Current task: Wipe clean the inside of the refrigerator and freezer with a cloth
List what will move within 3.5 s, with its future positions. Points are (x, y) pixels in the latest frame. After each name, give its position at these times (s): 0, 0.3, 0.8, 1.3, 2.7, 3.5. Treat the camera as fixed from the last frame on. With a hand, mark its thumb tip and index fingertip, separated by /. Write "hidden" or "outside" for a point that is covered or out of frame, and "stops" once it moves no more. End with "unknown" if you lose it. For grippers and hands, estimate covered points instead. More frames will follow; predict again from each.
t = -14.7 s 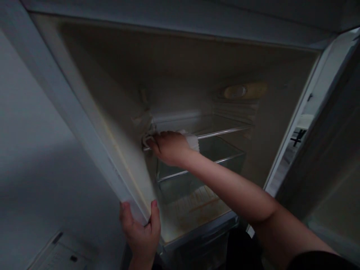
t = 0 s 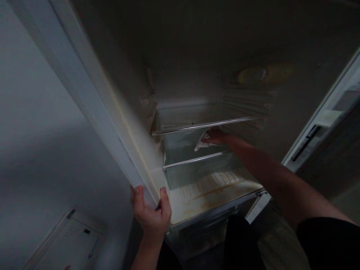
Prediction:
white cloth: hidden (169, 158) (204, 156) (204, 155) (189, 185) (193, 174)

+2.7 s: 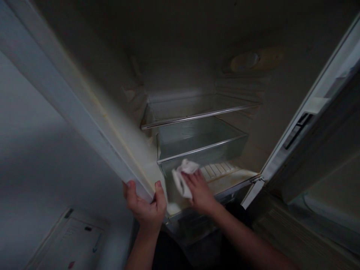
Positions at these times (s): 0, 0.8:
white cloth: (184, 177) (188, 166)
right hand: (185, 193)/(184, 172) (181, 183)/(183, 164)

